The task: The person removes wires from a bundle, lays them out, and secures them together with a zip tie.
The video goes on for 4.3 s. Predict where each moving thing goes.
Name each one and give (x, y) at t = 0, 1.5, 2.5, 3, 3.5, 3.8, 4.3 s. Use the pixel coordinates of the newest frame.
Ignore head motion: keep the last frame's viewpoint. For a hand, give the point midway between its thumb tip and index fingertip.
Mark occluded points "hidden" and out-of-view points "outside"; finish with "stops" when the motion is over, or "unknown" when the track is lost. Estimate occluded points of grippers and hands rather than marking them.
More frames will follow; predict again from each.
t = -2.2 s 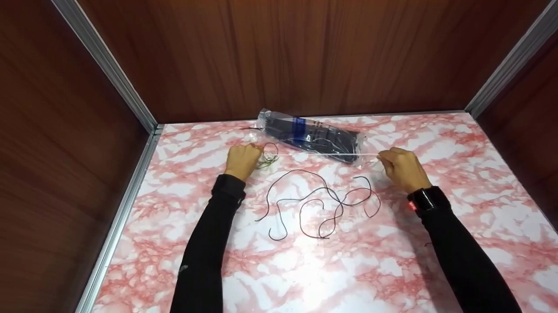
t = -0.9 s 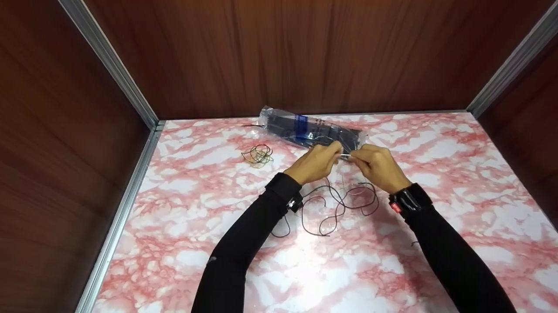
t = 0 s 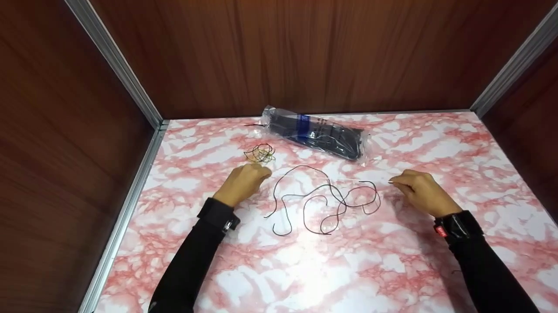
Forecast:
yellow-green wire: (258, 156) (263, 156) (291, 149) (294, 152) (301, 145) (306, 148) (319, 150)
thin dark wire: (263, 150) (262, 148) (284, 150) (295, 151) (282, 154) (258, 157) (245, 147)
left hand: (271, 174) (263, 165) (289, 151) (280, 155) (262, 154) (259, 154) (249, 156)
right hand: (395, 181) (378, 180) (302, 152) (310, 150) (338, 142) (357, 145) (394, 144)

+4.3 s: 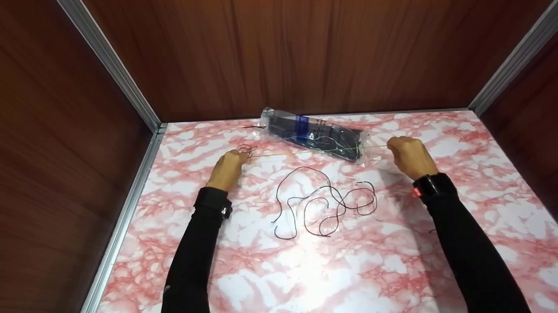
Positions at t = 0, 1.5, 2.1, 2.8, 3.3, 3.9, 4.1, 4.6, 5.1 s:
yellow-green wire: (318, 151) (339, 194) (324, 187) stops
thin dark wire: (244, 150) (226, 190) (221, 177) (232, 189) (287, 165) (295, 165) (292, 160) (305, 155) (321, 177)
left hand: (249, 158) (246, 204) (245, 187) (235, 177) (285, 148) (300, 146) (299, 148) (273, 153) (256, 177)
right hand: (393, 144) (437, 187) (408, 183) (371, 174) (301, 155) (302, 149) (307, 151) (350, 154) (392, 173)

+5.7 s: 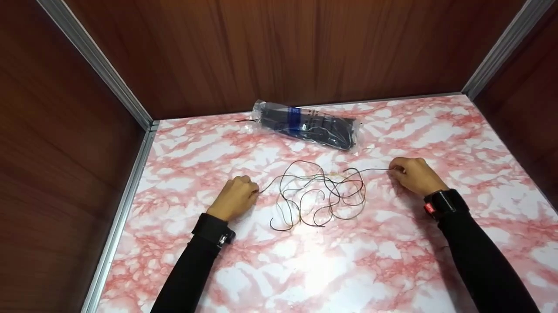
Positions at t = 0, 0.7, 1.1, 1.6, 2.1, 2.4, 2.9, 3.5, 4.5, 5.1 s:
bunch of loose thin wires: (317, 192) (317, 192) (319, 190) (322, 189) (326, 189) (326, 187) (322, 186) (320, 186) (313, 179) (315, 179)
left hand: (262, 191) (274, 194) (323, 172) (323, 179) (329, 181) (323, 181) (316, 183) (316, 181) (295, 182) (285, 180)
right hand: (393, 168) (358, 170) (327, 175) (328, 181) (334, 185) (337, 186) (337, 183) (335, 188) (343, 185) (355, 180)

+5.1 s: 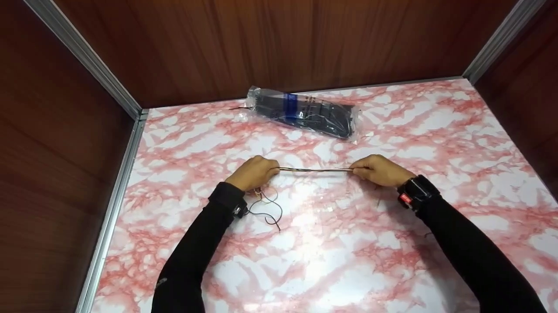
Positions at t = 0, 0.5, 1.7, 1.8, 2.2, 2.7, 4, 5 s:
right hand: (354, 169) (365, 162) (369, 160) (366, 160) (362, 141) (359, 127) (361, 134) (379, 143)

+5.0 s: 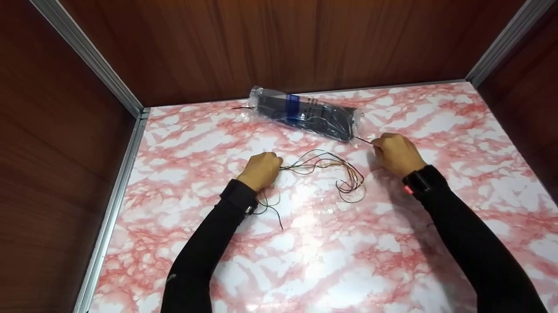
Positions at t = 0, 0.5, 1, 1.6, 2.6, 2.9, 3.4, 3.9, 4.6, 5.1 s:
bunch of loose thin wires: (314, 163) (315, 163) (312, 164) (310, 165) (298, 172) (298, 172) (298, 172) (298, 172) (295, 180) (294, 178)
black zip tie: (363, 140) (368, 144) (341, 176) (321, 188) (303, 181) (303, 180) (301, 178) (298, 176) (292, 181) (291, 172)
left hand: (281, 165) (281, 167) (282, 167) (283, 166) (278, 159) (267, 155) (270, 149) (276, 146) (282, 147) (287, 148)
right hand: (381, 146) (395, 153) (369, 178) (361, 200) (335, 198) (335, 188) (342, 208) (327, 193) (317, 168) (316, 157)

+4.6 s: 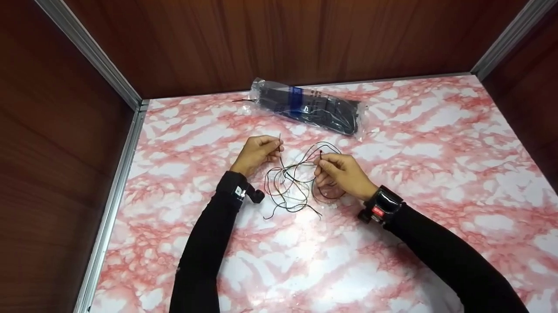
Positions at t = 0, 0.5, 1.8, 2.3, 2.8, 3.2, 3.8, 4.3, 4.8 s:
black zip tie: (296, 176) (295, 166) (297, 164) (300, 165) (301, 165) (300, 163) (300, 162) (303, 156) (306, 155)
left hand: (285, 140) (290, 142) (302, 145) (303, 146) (301, 147) (301, 147) (301, 147) (307, 143) (311, 144)
right hand: (321, 162) (321, 151) (317, 152) (316, 154) (315, 155) (317, 151) (316, 147) (314, 142) (317, 142)

